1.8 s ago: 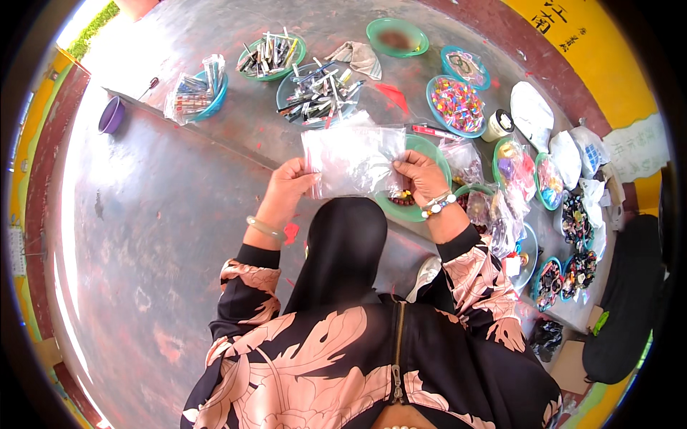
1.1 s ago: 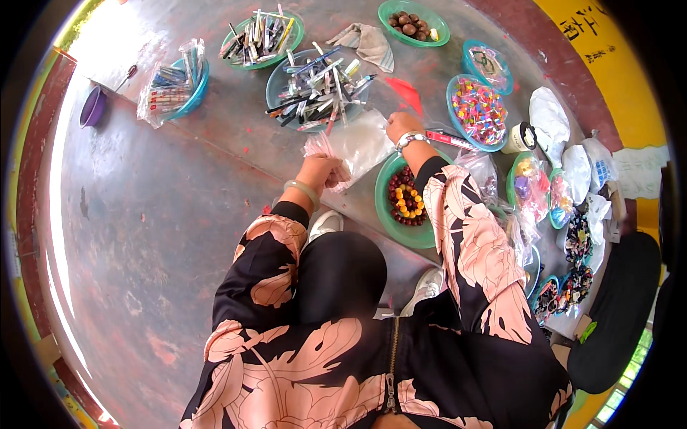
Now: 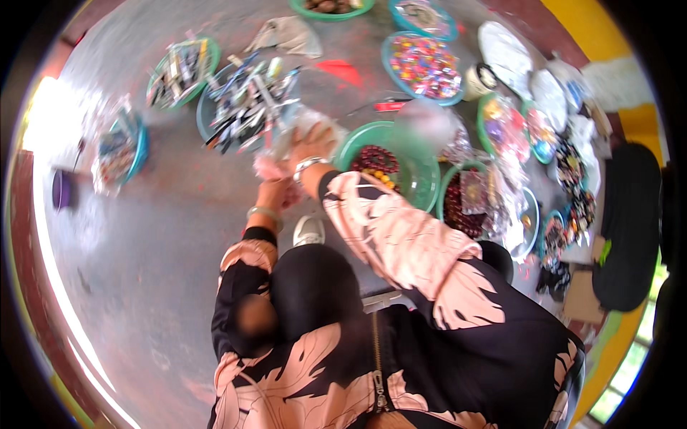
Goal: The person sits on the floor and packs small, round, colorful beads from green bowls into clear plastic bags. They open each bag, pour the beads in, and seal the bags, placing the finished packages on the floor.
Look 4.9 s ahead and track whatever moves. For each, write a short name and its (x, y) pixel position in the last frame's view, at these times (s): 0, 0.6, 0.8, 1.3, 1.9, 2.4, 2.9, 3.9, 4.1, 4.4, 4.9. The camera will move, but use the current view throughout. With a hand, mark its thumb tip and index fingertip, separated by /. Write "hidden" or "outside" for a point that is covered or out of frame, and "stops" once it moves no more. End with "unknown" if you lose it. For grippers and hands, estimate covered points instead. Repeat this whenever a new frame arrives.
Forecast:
stack of clear zip bags: (295, 148) (318, 155) stops
clear zip bag: hidden hidden hidden hidden (532, 157) (464, 180) (426, 183) (402, 184) (419, 186) (432, 199) (432, 204)
dark bead bracelet: hidden hidden hidden hidden (530, 158) (459, 186) (427, 182) hidden hidden hidden hidden
left hand: (288, 177)/(292, 184) (287, 175)/(288, 192) (285, 182)/(286, 195) (491, 182)/(484, 183) (462, 172)/(457, 176) (448, 182)/(445, 182) (410, 193)/(405, 185) (406, 160)/(404, 159) (414, 166)/(409, 169) (436, 182)/(416, 189) (439, 190)/(415, 196)
right hand: (278, 164)/(299, 125) (398, 151)/(398, 151) (514, 164)/(508, 161) (503, 183)/(505, 176) (544, 167)/(539, 162) (487, 170)/(473, 169) (448, 168)/(442, 178) (423, 177)/(419, 171) (440, 164)/(437, 155) (479, 149)/(478, 148) (494, 139)/(492, 138)

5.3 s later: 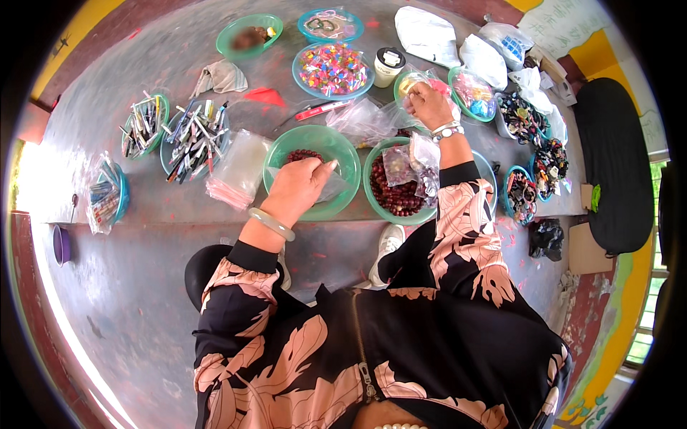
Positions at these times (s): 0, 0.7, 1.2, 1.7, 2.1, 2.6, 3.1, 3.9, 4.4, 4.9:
clear zip bag: (325, 183) (338, 177) (334, 179) (334, 185) (313, 182) (320, 180) (330, 185) (330, 191) (343, 231) (323, 227)
clear zip bag: (421, 99) (350, 125) (337, 162) (333, 181) (313, 181) (322, 179) (332, 184) (333, 190) (345, 230) (324, 227)
clear zip bag: hidden hidden hidden hidden hidden hidden (433, 155) (453, 133) (365, 120) (331, 159)
brown wooden bead bracelet: hidden hidden hidden hidden hidden hidden hidden (453, 148) (348, 158) (323, 179)
left hand: (333, 165)/(318, 177) (336, 173)/(333, 171) (327, 163)/(320, 138) (326, 165)/(318, 164) (301, 171)/(295, 173) (300, 165)/(298, 163) (317, 168)/(319, 164) (317, 173)/(319, 170) (333, 170)/(336, 165) (317, 169)/(311, 175)
right hand: (413, 95)/(410, 97) (367, 123)/(357, 113) (343, 150)/(331, 135) (337, 163)/(326, 151) (322, 175)/(322, 170) (376, 138)/(371, 131) (420, 166)/(422, 140) (475, 121)/(462, 120) (412, 100)/(377, 89) (338, 155)/(325, 147)

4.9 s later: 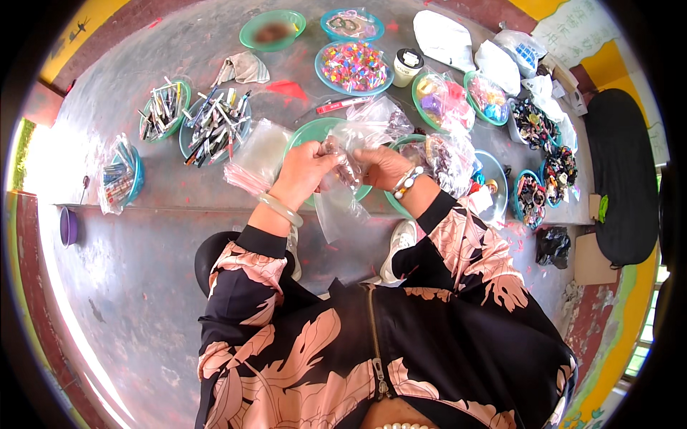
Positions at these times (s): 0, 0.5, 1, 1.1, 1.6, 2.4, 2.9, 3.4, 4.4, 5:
clear zip bag: (341, 212) (340, 206) (342, 211) (340, 204) (325, 202) (322, 208) (316, 198) (311, 196) (320, 192) (338, 165)
clear zip bag: (342, 212) (341, 206) (343, 211) (341, 204) (326, 202) (323, 208) (317, 198) (312, 196) (321, 192) (339, 165)
clear zip bag: (352, 148) (359, 132) (364, 128) (359, 131) (345, 157) (337, 162) (337, 154) (345, 154) (351, 158) (344, 159)
brown wooden bead bracelet: (346, 163) (341, 148) (347, 139) (345, 139) (342, 168) (339, 180) (348, 177) stops
left hand: (339, 156)/(332, 163) (327, 150)/(325, 154) (338, 155)/(340, 158) (333, 153)/(335, 154) (327, 159)/(331, 157) (325, 162)/(325, 153) (320, 149)/(317, 150) (316, 144)/(312, 143) (328, 141)/(321, 149) (336, 153)/(337, 145)
right hand: (359, 144)/(346, 137) (372, 138)/(349, 126) (370, 137)/(350, 121) (364, 143)/(349, 129) (354, 163)/(355, 157) (346, 154)/(345, 151) (350, 146)/(349, 135) (362, 137)/(359, 123) (368, 133)/(364, 130) (357, 141)/(354, 140)

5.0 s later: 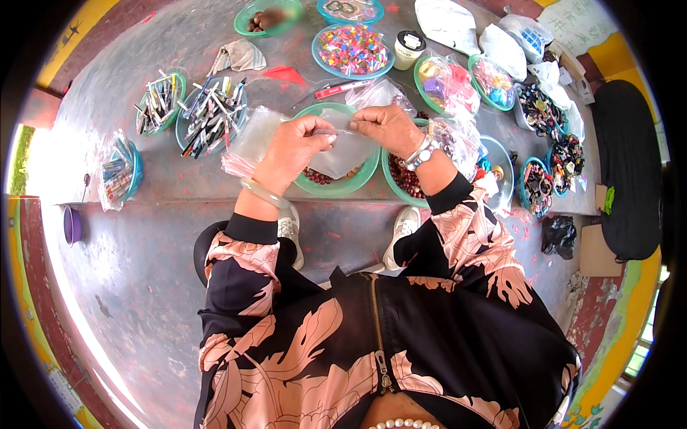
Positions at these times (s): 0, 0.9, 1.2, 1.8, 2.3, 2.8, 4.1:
clear zip bag: (335, 152) (337, 155) (331, 151) (263, 131) (267, 147) (263, 145) hidden
clear zip bag: (336, 152) (338, 155) (332, 151) (264, 130) (267, 147) (263, 145) hidden
clear zip bag: (341, 146) (339, 153) (331, 149) (263, 128) (268, 146) (264, 144) hidden
left hand: (332, 140)/(333, 132) (328, 134)/(329, 128) (313, 153)/(304, 148) (234, 145)/(232, 141) (244, 157)/(240, 159) (240, 158)/(234, 159) (203, 187)/(208, 186)
right hand: (354, 126)/(351, 125) (343, 134)/(340, 130) (341, 115)/(338, 109) (284, 104)/(287, 104) (278, 116)/(280, 117) (257, 146)/(260, 127) (348, 132)/(348, 128)

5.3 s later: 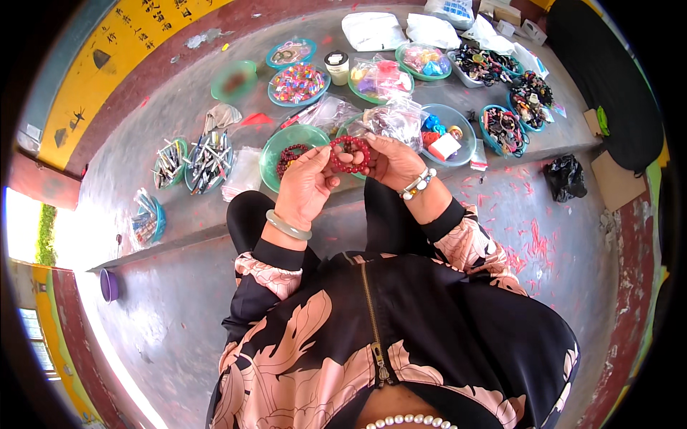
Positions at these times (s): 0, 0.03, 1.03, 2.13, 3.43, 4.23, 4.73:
red bead bracelet: (349, 154) (350, 155) (344, 171) (454, 149) hidden hidden hidden
left hand: (325, 147)/(336, 148) (326, 148)/(337, 149) (322, 159)/(333, 165) (323, 158)/(336, 164) (304, 159)/(309, 162) (309, 159)/(315, 163) (312, 160)/(318, 163)
right hand: (371, 139)/(361, 143) (373, 140)/(363, 143) (360, 151)/(348, 153) (465, 144)/(464, 142) (410, 109)/(416, 107) (406, 103)/(413, 104) (409, 97)/(409, 99)

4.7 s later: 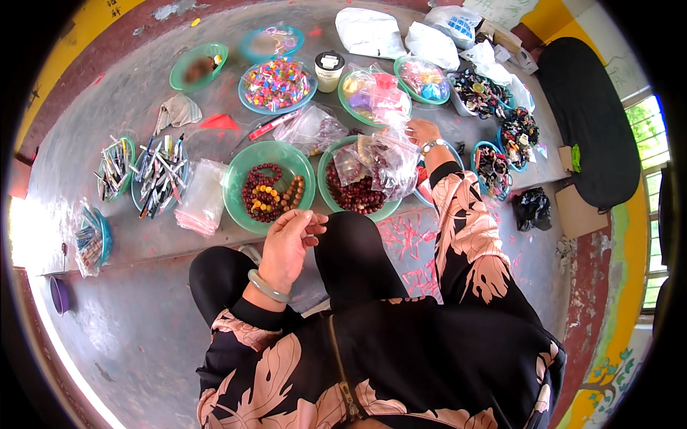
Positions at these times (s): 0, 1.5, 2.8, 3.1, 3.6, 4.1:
clear zip bag with red seal: (395, 145) (296, 214) (303, 227) (319, 214) (338, 237) (313, 234)
orange bead bracelet: hidden (255, 229) (297, 248) (318, 245) (412, 198) (441, 183)
left hand: (305, 214)/(313, 218) (249, 233)/(259, 224) (266, 226)/(269, 212) (303, 209)/(309, 193) (234, 183)/(237, 160) (261, 198)/(263, 192)
right hand: (408, 122)/(407, 124) (336, 193)/(341, 192) (328, 205)/(304, 211) (331, 201)/(303, 213) (347, 195)/(333, 197) (446, 171)/(446, 170)

